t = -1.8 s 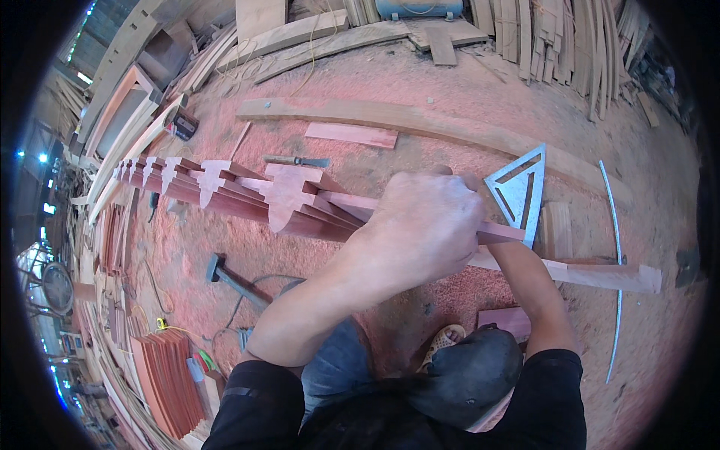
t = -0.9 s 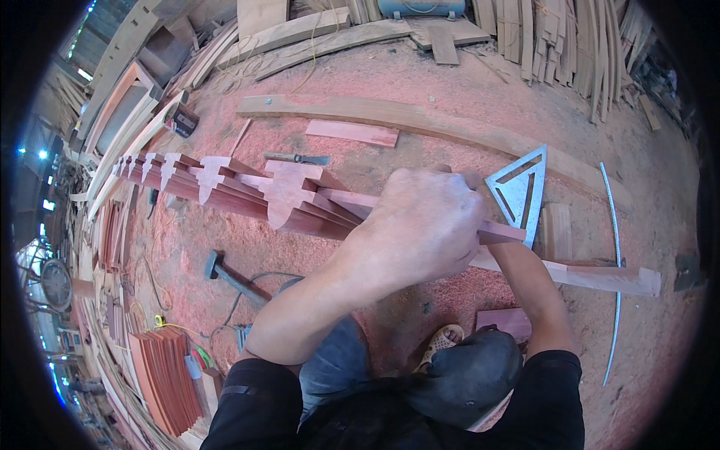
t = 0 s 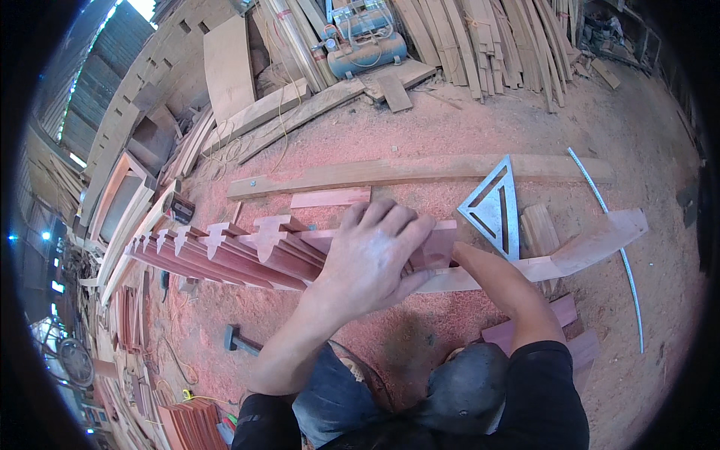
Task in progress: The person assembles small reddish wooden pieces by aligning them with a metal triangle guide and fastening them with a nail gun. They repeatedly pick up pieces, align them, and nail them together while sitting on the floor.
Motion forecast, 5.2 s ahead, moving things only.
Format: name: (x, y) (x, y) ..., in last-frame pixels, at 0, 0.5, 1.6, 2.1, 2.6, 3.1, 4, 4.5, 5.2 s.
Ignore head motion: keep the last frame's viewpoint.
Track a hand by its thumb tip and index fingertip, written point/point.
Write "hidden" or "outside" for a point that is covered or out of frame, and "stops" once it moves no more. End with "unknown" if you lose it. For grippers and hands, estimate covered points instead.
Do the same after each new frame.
reddish wooden railing assembly: (309, 254) (308, 256) (299, 268) (297, 271) (290, 264) (297, 265) (309, 278) (317, 290) (321, 307)
left hand: (424, 275)/(426, 223) (427, 245)/(410, 233) (400, 209)/(399, 220) (401, 212)/(399, 224) (402, 227)/(395, 247) (418, 255)/(406, 247) (399, 270)/(394, 244) (413, 332)/(403, 298) (430, 276)/(414, 283)

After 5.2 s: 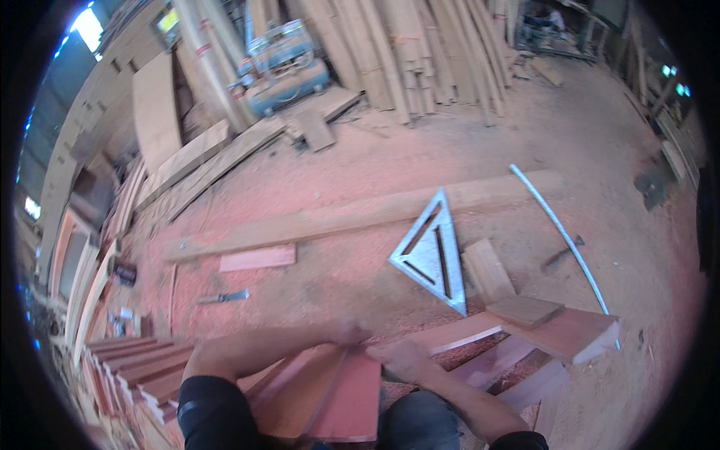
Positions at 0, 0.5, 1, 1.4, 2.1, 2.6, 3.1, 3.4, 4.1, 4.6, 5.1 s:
reddish wooden railing assembly: (264, 385) (268, 380) (272, 396) (283, 384) (273, 358) (274, 389) (264, 394) (279, 393) (288, 400) (290, 401) (283, 381)
blue nail gun: outside outside outside outside outside outside outside (68, 315) (328, 308) (328, 310) (211, 260)
left hand: (370, 335)/(356, 341) (363, 336)/(349, 343) (368, 337)/(357, 341) (207, 291)/(198, 249) (274, 448)/(257, 449) outside outside (49, 308)/(43, 284) (359, 296)/(348, 300) (359, 297)/(348, 301) (231, 249)/(221, 230)
right hand: (375, 359)/(374, 356) (372, 358)/(375, 355) (381, 359)/(379, 354) (389, 357)/(380, 344) (406, 344)/(401, 331) (390, 357)/(384, 345) (385, 362)/(384, 353) (386, 361)/(383, 353) (389, 364)/(382, 354) (390, 364)/(382, 353) (390, 353)/(381, 347)

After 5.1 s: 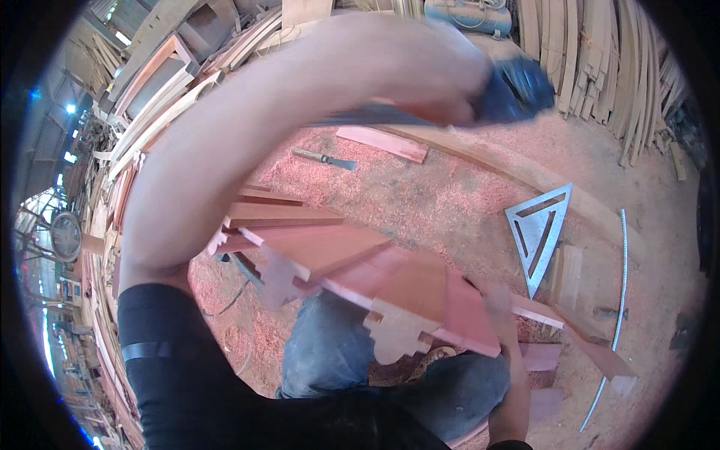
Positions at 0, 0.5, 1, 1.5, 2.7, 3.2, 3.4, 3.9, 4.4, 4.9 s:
reddish wooden railing assembly: (354, 264) (334, 235) (364, 191) (325, 186) (361, 205) (381, 237) (385, 237) (393, 241) (386, 243) (382, 242)
metal triangle square: (538, 231) (538, 231) (538, 231) (538, 231) (554, 192) (550, 241) (531, 235) (597, 217) (546, 283) (539, 256)
blue nail gun: (484, 99) (163, 297) (248, 338) hidden (229, 338) stops
left hand: (449, 107)/(437, 86) (155, 298)/(150, 277) (244, 336)/(244, 334) (432, 225)/(436, 161) (475, 236)/(476, 202) (479, 226)/(480, 194) (479, 224)/(480, 193) (470, 226)/(474, 194) (481, 225)/(480, 195) (485, 229)/(483, 196)
right hand: (470, 292)/(464, 281) (464, 284)/(462, 274) (466, 273)/(476, 252) (460, 273)/(469, 253) (555, 212)/(562, 214) (550, 271)/(558, 263) (541, 260)/(552, 251) (599, 236)/(594, 242) (545, 304)/(553, 302) (550, 276)/(560, 273)

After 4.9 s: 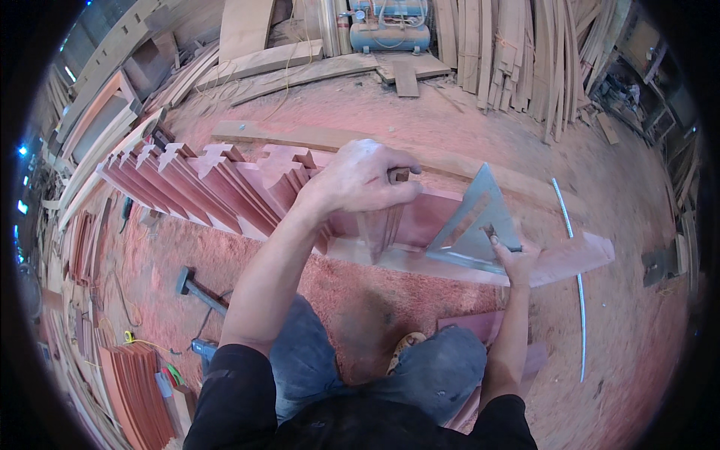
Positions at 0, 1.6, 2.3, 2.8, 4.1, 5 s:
metal triangle square: (477, 225) (484, 243) (441, 224) (433, 225) (512, 216) (617, 382)
left hand: (415, 190)/(409, 168) (413, 192)/(408, 171) (422, 173)/(412, 173) (415, 196)/(416, 183) (420, 191)/(412, 171) (421, 191)/(411, 170)
right hand: (492, 240)/(501, 235) (490, 254)/(501, 253) (460, 239)/(480, 244) (461, 247)/(479, 246) (508, 243)/(511, 239) (599, 398)/(594, 385)

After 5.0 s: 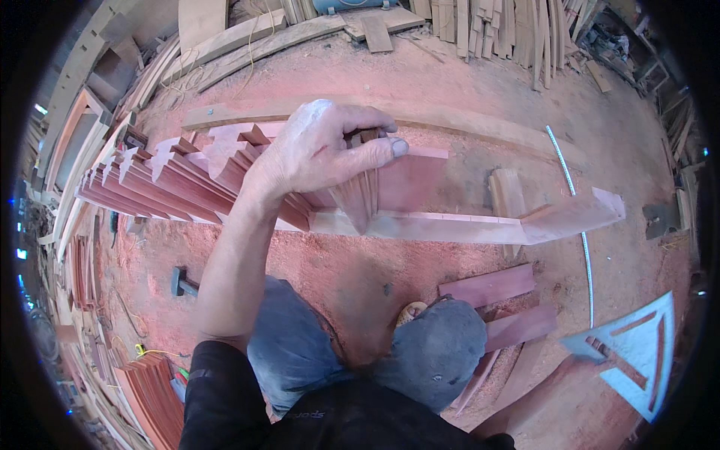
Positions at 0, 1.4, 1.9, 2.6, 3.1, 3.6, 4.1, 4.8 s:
reddish wooden railing assembly: (295, 202) (351, 202) (357, 203) (303, 200) (304, 197) (300, 196) (312, 202) (309, 203)
metal triangle square: (630, 351) (538, 384) stops
flat reddish wooden panel: (515, 328) (527, 329) (513, 314) (490, 298) stops
grooved reddish wooden post: (477, 380) hidden (511, 361) (505, 357) (517, 180) (502, 233) (473, 371) (471, 396)
left hand: (396, 151)/(383, 127) (357, 133)/(357, 118) (354, 131)/(355, 116) (401, 144)/(388, 133) (404, 142)/(392, 131) (402, 141)/(388, 134) (381, 138)/(374, 134) (393, 137)/(379, 131)
right hand: (611, 364)/(606, 348) (500, 331)/(518, 337) (508, 330)/(511, 327) (499, 362)/(525, 353) (513, 187)/(533, 166) (500, 229)/(529, 206) (452, 363)/(477, 355) (543, 390)/(533, 391)

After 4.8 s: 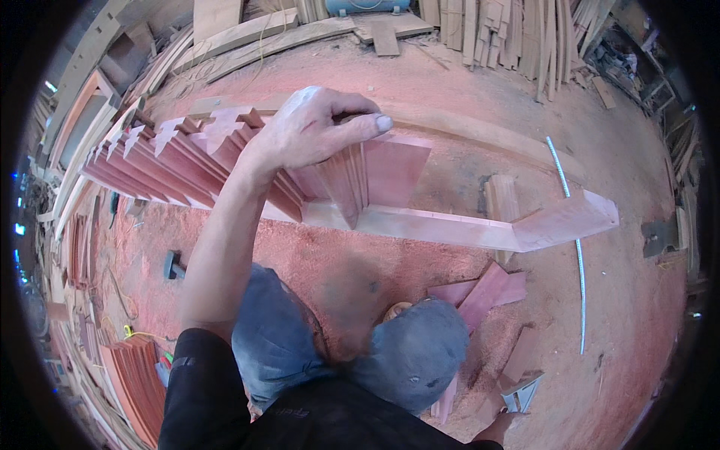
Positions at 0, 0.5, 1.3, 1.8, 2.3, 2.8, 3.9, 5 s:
reddish wooden railing assembly: (298, 186) (299, 188) (293, 184) (300, 187) (305, 183) (302, 183) (291, 181) (315, 187)
metal triangle square: (522, 393) (539, 377) (484, 125) (465, 161) (455, 179) (449, 180) (458, 185) (450, 173)
left hand: (382, 126)/(371, 122) (387, 127)/(374, 120) (382, 130)/(372, 122) (374, 132)/(365, 123) (373, 132)/(361, 124) (372, 131)/(362, 124) (376, 146)/(373, 132) (362, 155)/(356, 143)
right hand: (529, 403)/(519, 404) (558, 390)/(553, 383) (495, 142)/(501, 149) (482, 177)/(491, 179) (471, 190)/(485, 191) (474, 189)/(490, 188) (481, 193)/(488, 187) (463, 186)/(478, 182)

